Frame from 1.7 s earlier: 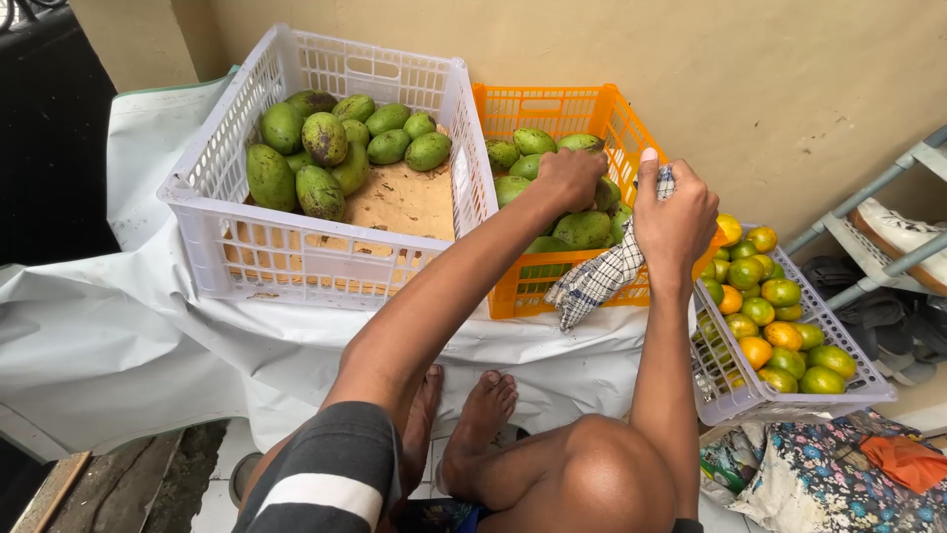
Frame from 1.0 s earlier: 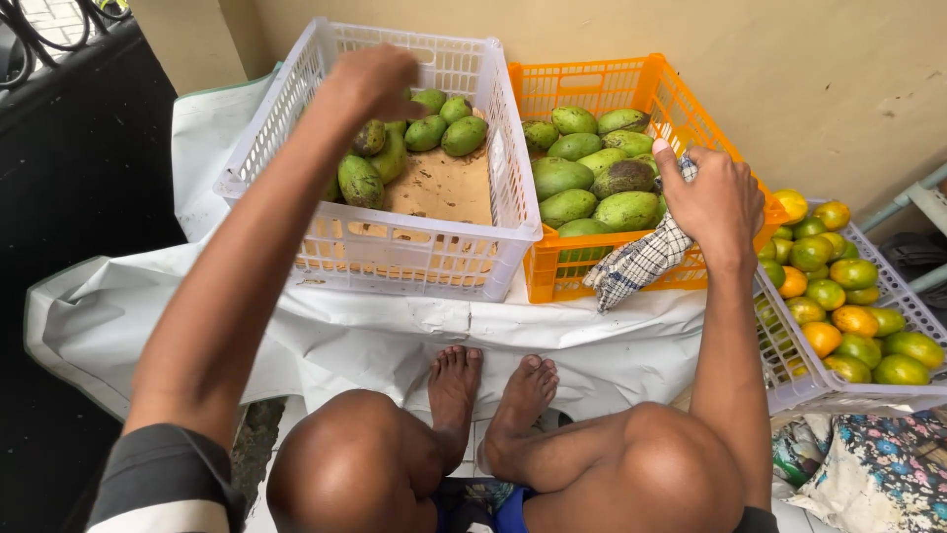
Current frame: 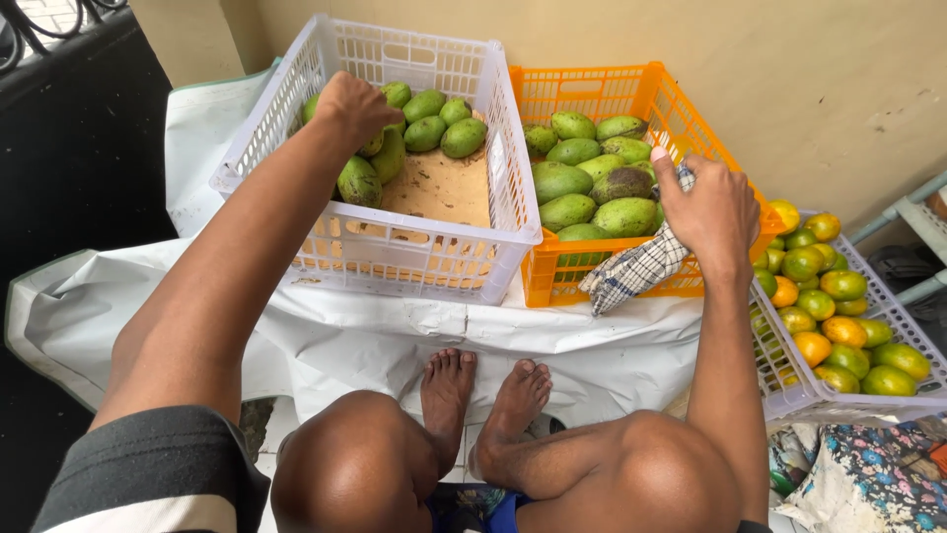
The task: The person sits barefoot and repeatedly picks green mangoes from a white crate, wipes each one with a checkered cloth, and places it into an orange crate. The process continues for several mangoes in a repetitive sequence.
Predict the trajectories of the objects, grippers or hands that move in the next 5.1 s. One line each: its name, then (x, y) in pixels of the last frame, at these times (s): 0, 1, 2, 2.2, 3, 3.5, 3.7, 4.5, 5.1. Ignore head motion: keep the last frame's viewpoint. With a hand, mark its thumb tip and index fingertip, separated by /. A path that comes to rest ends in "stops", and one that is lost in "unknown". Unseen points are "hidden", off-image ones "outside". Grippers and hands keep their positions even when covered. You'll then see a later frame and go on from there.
green mango with dark blotches: (368, 138) outside (566, 155) (575, 150) (594, 139) (549, 135) (565, 160) (576, 118) (585, 135)
checkered cloth: (639, 265) (681, 194) (582, 210) (587, 215) (586, 214) (564, 185) (570, 229) (585, 223) (593, 185)
left hand: (350, 117)/(373, 121) (510, 31)/outside (560, 137)/(554, 143) (567, 170)/(574, 140) (599, 180)/(584, 103) (570, 171)/(544, 95) (580, 196)/(569, 124) (570, 153)/(544, 92) (588, 171)/(577, 92)
right hand: (656, 152)/(678, 179) (693, 139)/(714, 134) (622, 133)/(659, 141) (629, 135)/(642, 137) (636, 189)/(645, 94) (531, 232)/(559, 126) (597, 180)/(594, 111) (578, 170)/(626, 122) (585, 197)/(615, 113)

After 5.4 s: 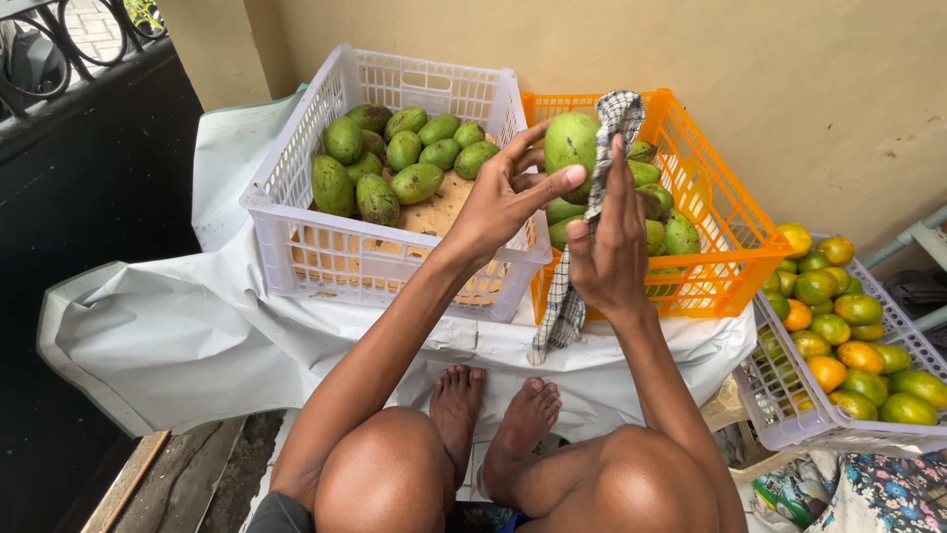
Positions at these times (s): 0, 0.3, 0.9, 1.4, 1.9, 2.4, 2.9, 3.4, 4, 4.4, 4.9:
green mango with dark blotches: (573, 151) (588, 193) (591, 157) (595, 189) (554, 136) (586, 162) (592, 201) (554, 191) (553, 189) (587, 196) (592, 203)
checkered cloth: (595, 207) (589, 249) (601, 224) (589, 244) (579, 206) (585, 243) (584, 259) (568, 230) (566, 221) (587, 257) (588, 257)
left hand: (581, 177)/(559, 121) (589, 206)/(583, 163) (583, 186)/(572, 134) (591, 217)/(582, 158) (562, 170)/(532, 116) (584, 194)/(569, 137) (599, 232)/(596, 157) (570, 219)/(562, 152) (575, 205)/(565, 151) (598, 207)/(586, 160) (590, 236)/(588, 169)
right hand: (578, 229)/(620, 142) (610, 216)/(630, 142) (582, 205)/(645, 142) (624, 214)/(640, 141) (560, 233)/(586, 156) (600, 225)/(636, 137) (642, 215)/(644, 140) (551, 238)/(564, 165) (557, 243)/(559, 171) (637, 205)/(635, 136) (618, 220)/(617, 164)

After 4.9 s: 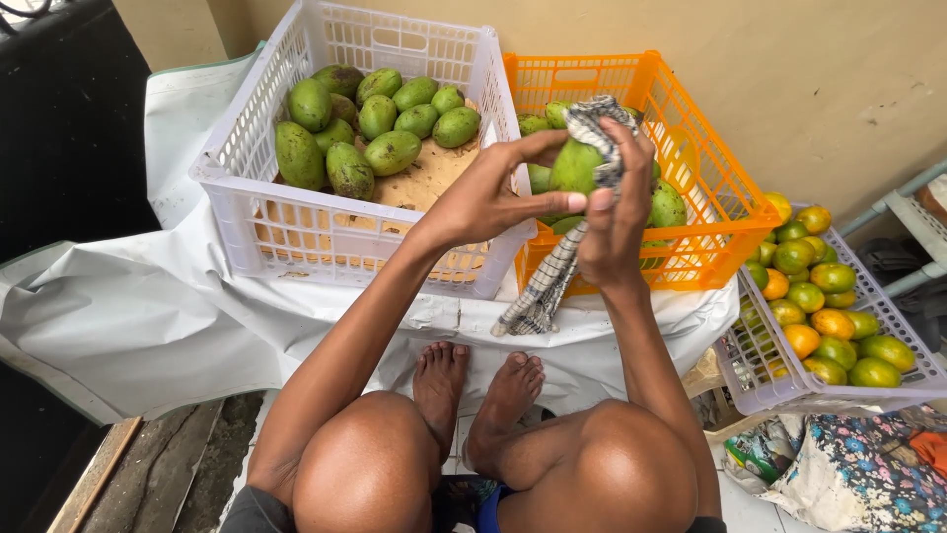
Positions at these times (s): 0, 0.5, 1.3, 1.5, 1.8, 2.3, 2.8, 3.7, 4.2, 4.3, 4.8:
green mango with dark blotches: (579, 170) (553, 128) (566, 171) (587, 179) (565, 117) (581, 170) (569, 176) (582, 180) (560, 176) (569, 187) (561, 117)
checkered cloth: (574, 230) (565, 193) (563, 224) (582, 237) (573, 189) (573, 234) (564, 233) (575, 236) (554, 233) (562, 239) (560, 213)
left hand: (576, 206)/(574, 133) (555, 169)/(547, 101) (576, 193)/(566, 131) (589, 206)/(583, 141) (563, 162)/(550, 97) (583, 203)/(584, 132) (585, 197)/(580, 134) (585, 209)/(590, 138) (563, 195)/(570, 150) (586, 211)/(573, 151) (568, 156)/(547, 100)
right hand: (607, 189)/(606, 128) (551, 203)/(580, 120) (590, 204)/(587, 114) (645, 198)/(632, 122) (574, 214)/(601, 123) (631, 176)/(613, 122) (614, 200)/(595, 124) (641, 177)/(619, 121) (574, 194)/(564, 137) (610, 186)/(601, 125) (567, 191)/(609, 108)

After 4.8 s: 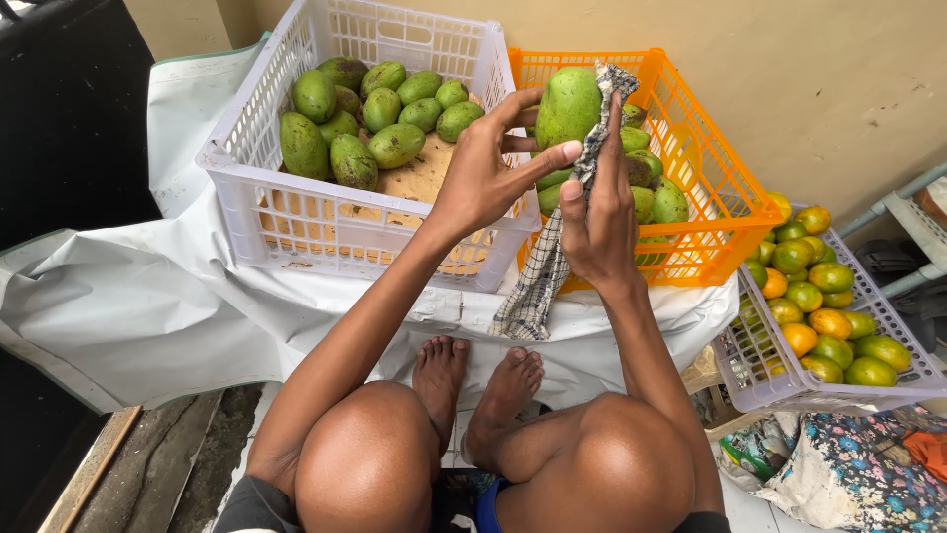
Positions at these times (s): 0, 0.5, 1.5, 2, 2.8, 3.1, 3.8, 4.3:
green mango with dark blotches: (570, 111) (593, 134) (560, 140) (550, 136) (548, 144) (583, 164) (588, 144) (568, 174)
checkered cloth: (567, 207) (585, 219) (562, 202) (559, 171) (550, 193) (577, 218) (569, 226) (563, 217)
left hand: (576, 150)/(555, 95) (588, 172)/(581, 115) (583, 168)/(552, 104) (558, 163)/(545, 96) (554, 169)/(555, 91) (586, 193)/(583, 127) (585, 179)/(575, 113) (571, 205)/(574, 145)
right hand: (575, 185)/(617, 103) (607, 183)/(655, 117) (590, 155)/(589, 130) (550, 179)/(567, 100) (566, 166)/(570, 102) (631, 155)/(632, 92) (628, 151)/(620, 101) (599, 161)/(589, 100)

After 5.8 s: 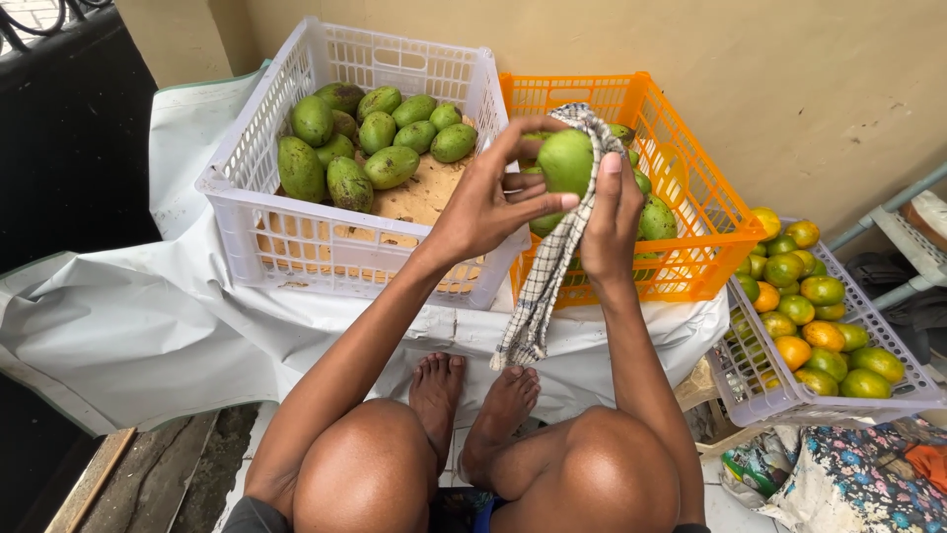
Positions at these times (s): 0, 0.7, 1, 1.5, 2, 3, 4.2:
green mango with dark blotches: (567, 161) (558, 152) (552, 175) (571, 177) (560, 151) (567, 165) (560, 168)
left hand: (576, 202)/(564, 122) (570, 190)/(537, 137) (562, 215)/(552, 139) (578, 220)/(562, 152) (573, 190)/(541, 129) (578, 204)/(567, 122) (571, 205)/(559, 143)
right hand: (616, 167)/(588, 141) (614, 160)/(589, 189) (576, 193)/(573, 130) (634, 157)/(607, 155) (629, 163)/(592, 175) (637, 164)/(592, 186) (631, 175)/(617, 148)

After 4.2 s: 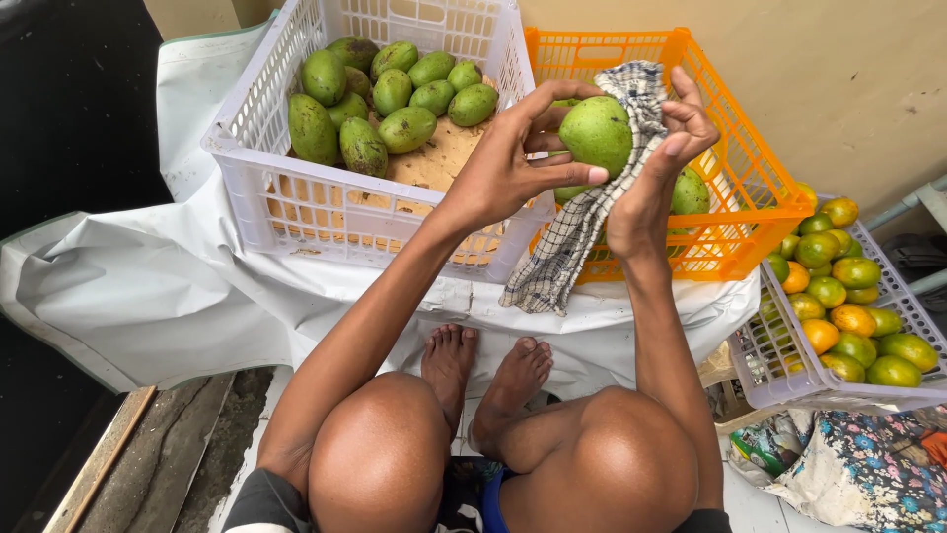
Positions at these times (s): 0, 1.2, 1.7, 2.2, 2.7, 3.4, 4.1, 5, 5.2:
green mango with dark blotches: (596, 135) (563, 111) (594, 120) (568, 140) (600, 141) (602, 123) (606, 139) (600, 124) (585, 111)
checkered cloth: (592, 207) (575, 163) (578, 207) (564, 182) (585, 210) (587, 209) (609, 207) (609, 181) (593, 174)
left hand: (607, 177)/(597, 106) (556, 146)/(561, 82) (605, 162)/(584, 82) (556, 156)/(567, 133) (602, 180)/(605, 96) (609, 163)/(600, 88) (611, 179)/(615, 99) (617, 145)/(617, 125) (604, 139)/(569, 73)
right hand: (679, 145)/(661, 114) (559, 188)/(582, 90) (639, 130)/(631, 83) (562, 177)/(561, 102) (658, 136)/(618, 90) (667, 116)/(661, 104) (706, 130)/(653, 144) (671, 138)/(656, 64) (622, 173)/(645, 75)

